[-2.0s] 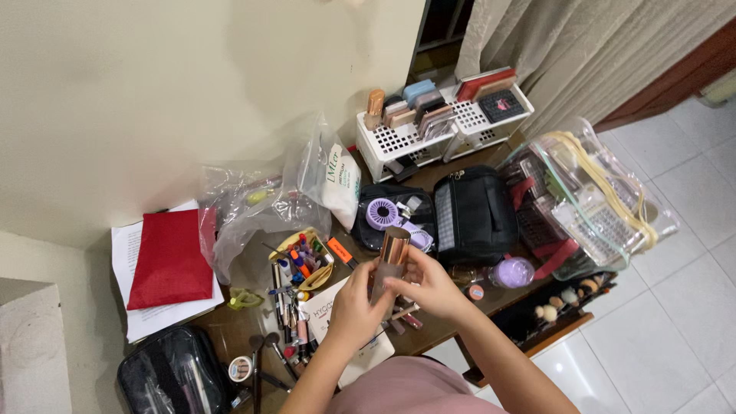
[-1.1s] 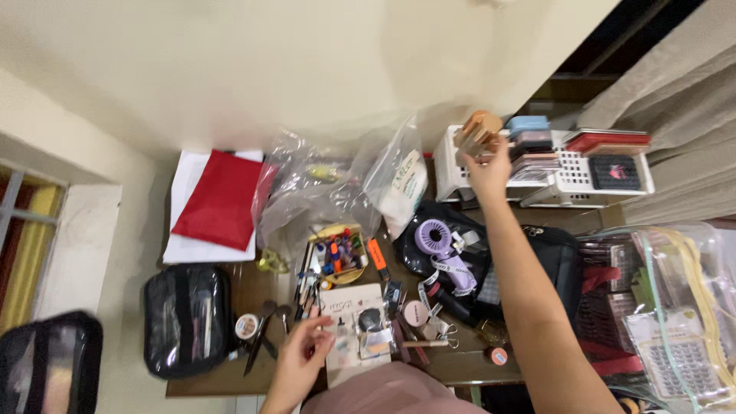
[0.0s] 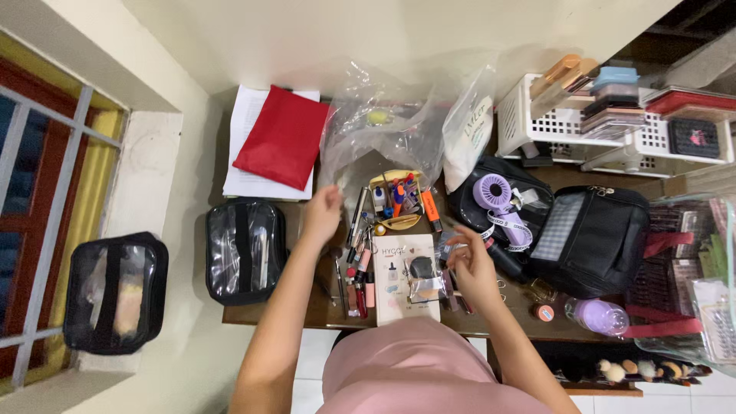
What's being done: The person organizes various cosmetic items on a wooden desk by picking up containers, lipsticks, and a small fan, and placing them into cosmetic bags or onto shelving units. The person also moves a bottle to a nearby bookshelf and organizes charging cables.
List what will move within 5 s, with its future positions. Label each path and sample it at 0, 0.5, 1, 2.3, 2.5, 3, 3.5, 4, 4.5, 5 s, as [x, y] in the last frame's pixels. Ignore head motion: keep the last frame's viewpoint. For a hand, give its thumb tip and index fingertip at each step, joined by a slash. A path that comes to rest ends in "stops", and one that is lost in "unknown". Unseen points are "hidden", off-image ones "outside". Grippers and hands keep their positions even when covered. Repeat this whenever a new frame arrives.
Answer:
yellow-capped spray bottle: [385, 117] [373, 130] [360, 145] outside outside outside outside outside outside outside
crumpled clear plastic bag: [379, 132] [396, 118] [388, 104] hidden hidden hidden hidden hidden hidden hidden
left hand: [338, 195]/[334, 189] [388, 128]/[397, 110] [360, 154]/[349, 143] outside outside outside outside outside outside outside
right hand: [459, 261]/[456, 228] [467, 272]/[469, 247] [458, 270]/[457, 253] outside outside outside outside outside outside outside

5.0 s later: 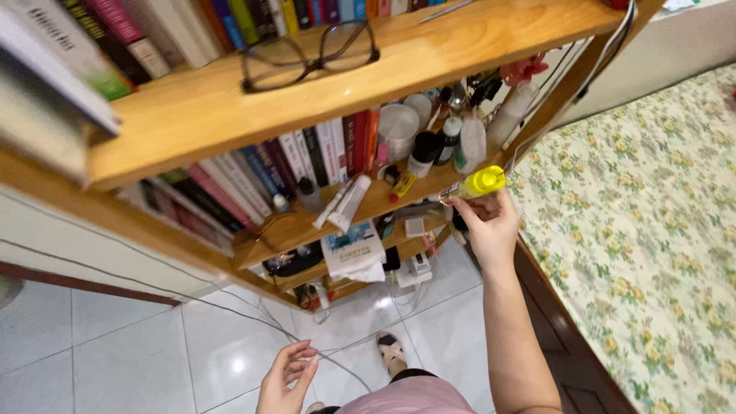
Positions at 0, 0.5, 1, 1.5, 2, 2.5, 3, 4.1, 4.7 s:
yellow-capped spray bottle: [473, 186] [583, 206] [469, 92] [465, 94] hidden hidden hidden hidden hidden
left hand: [316, 363]/[308, 343] [410, 320]/[403, 300] [404, 315]/[392, 297] [379, 346]/[363, 329] outside outside unknown
right hand: [458, 201]/[471, 187] [560, 214]/[581, 188] [462, 102]/[472, 82] [460, 108]/[463, 74] outside outside outside unknown

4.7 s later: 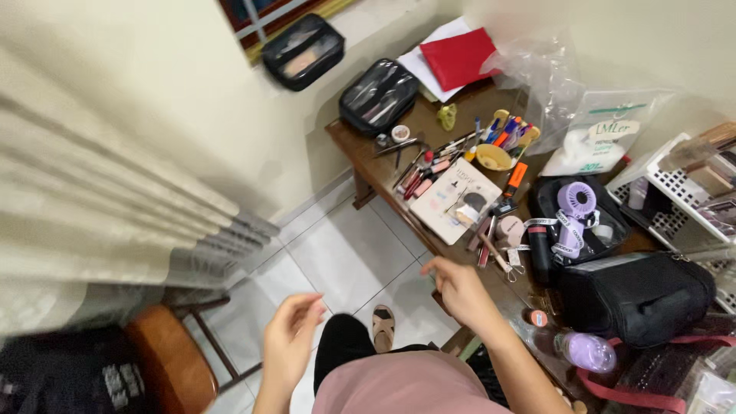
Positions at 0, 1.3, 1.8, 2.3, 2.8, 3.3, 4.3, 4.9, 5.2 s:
large black powder brush: [397, 147] [478, 198] [497, 269] [553, 413] outside outside hidden hidden hidden
slim black makeup brush: [409, 164] [409, 164] [418, 174] [500, 237] [513, 381] [507, 376] outside outside outside
left hand: [316, 307]/[317, 297] [434, 149]/[431, 149] [439, 161]/[424, 164] [516, 253]/[512, 251] [547, 404]/[538, 395] [544, 399]/[533, 392] outside outside [492, 385]/[489, 375]
right hand: [450, 282]/[425, 272] [484, 222]/[463, 226] [517, 300]/[489, 288] [520, 412]/[534, 407] outside outside outside outside outside

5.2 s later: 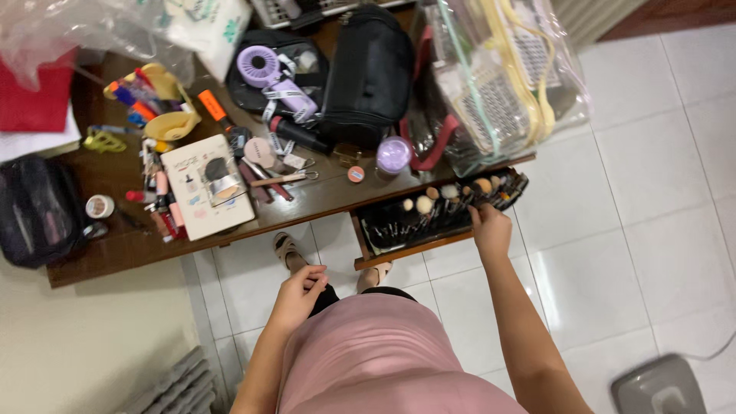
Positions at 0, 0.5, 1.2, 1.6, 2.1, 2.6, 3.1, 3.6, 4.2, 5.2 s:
thin dark makeup brush: [130, 220] [130, 220] [130, 220] [130, 215] [106, 208] [102, 213] [96, 219] [435, 236] [522, 196] hidden
dark metal tweezers: hidden hidden hidden hidden hidden [135, 157] [89, 172] [276, 224] [340, 247] [277, 186]
left hand: [325, 279]/[324, 270] [241, 237]/[246, 244] [160, 223]/[147, 207] [103, 224]/[100, 215] [78, 203]/[77, 199] [140, 163]/[134, 166] [62, 205]/[59, 205] [289, 232]/[294, 223] [353, 249]/[361, 249] [286, 182]/[279, 184]
right hand: [470, 207]/[479, 215] [427, 226]/[422, 251] [221, 206]/[214, 193] [218, 197]/[211, 179] [196, 199]/[185, 184] [202, 217]/[191, 203] [164, 234]/[149, 204] [411, 233]/[415, 233] [510, 196]/[515, 195] [468, 234]/[469, 235]

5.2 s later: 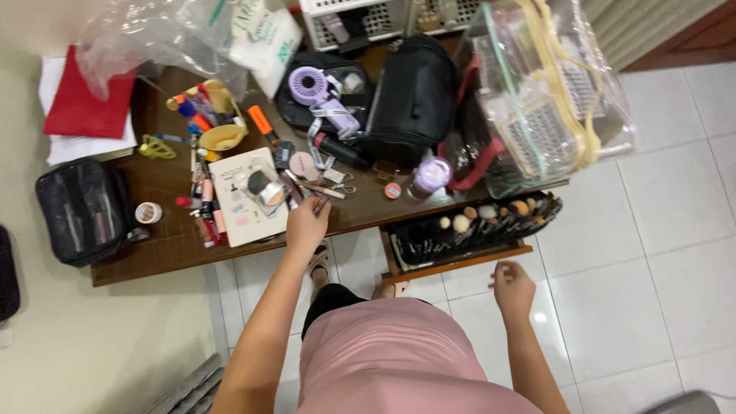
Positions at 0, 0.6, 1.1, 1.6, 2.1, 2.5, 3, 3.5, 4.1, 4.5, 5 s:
small pale blue cosmetic item: hidden hidden [278, 134] [125, 226] [64, 192] outside [46, 207] hidden hidden hidden hidden
black clear-lid cosmetic case with tools: [84, 212] [84, 212] [84, 212] [84, 212] [78, 206] [38, 213] [47, 215] [75, 213] [87, 214] [31, 216] [46, 220]
small black brow comb: [138, 235] [138, 235] [138, 235] [138, 235] [138, 235] [138, 235] [138, 235] [138, 235] [159, 220] [116, 240] [90, 238]
left hand: [328, 202]/[320, 203] [296, 156]/[295, 156] [280, 129]/[275, 133] [97, 195]/[113, 196] [93, 205]/[67, 195] outside [65, 211]/[60, 209] [116, 212]/[97, 197] [108, 227]/[98, 212] [35, 255]/[20, 248] [29, 269]/[14, 254]
right hand: [498, 264]/[497, 265] [386, 275]/[385, 271] [318, 266]/[319, 261] [245, 237]/[245, 234] [195, 243]/[197, 242] [192, 244]/[194, 243] [182, 241]/[186, 240] [175, 241]/[179, 239] [162, 241]/[140, 234] [124, 249]/[99, 237] [129, 205]/[126, 198]

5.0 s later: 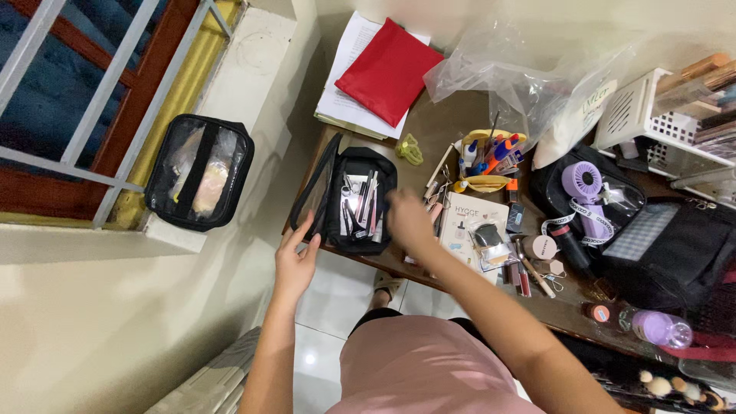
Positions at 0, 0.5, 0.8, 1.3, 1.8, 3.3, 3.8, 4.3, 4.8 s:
white cosmetic pencil: [438, 168] [443, 153] [409, 166] [369, 203] [369, 203] hidden hidden hidden hidden
small silver metal clip: hidden hidden hidden [450, 182] [452, 186] [386, 205] [374, 226] [224, 196] hidden
left hand: [316, 236]/[311, 213] [306, 239]/[297, 218] [308, 240]/[298, 218] [314, 233]/[306, 206] [319, 229]/[313, 204] [339, 243]/[336, 219] [225, 231]/[194, 211] [128, 206]/[112, 202] [168, 213]/[138, 198]
right hand: [396, 211]/[394, 201] [432, 166]/[433, 165] [401, 188]/[408, 182] [395, 254]/[396, 249] [440, 204]/[450, 208] [388, 203]/[390, 202] [380, 231]/[379, 228] [250, 209]/[253, 205] [244, 199]/[237, 197]

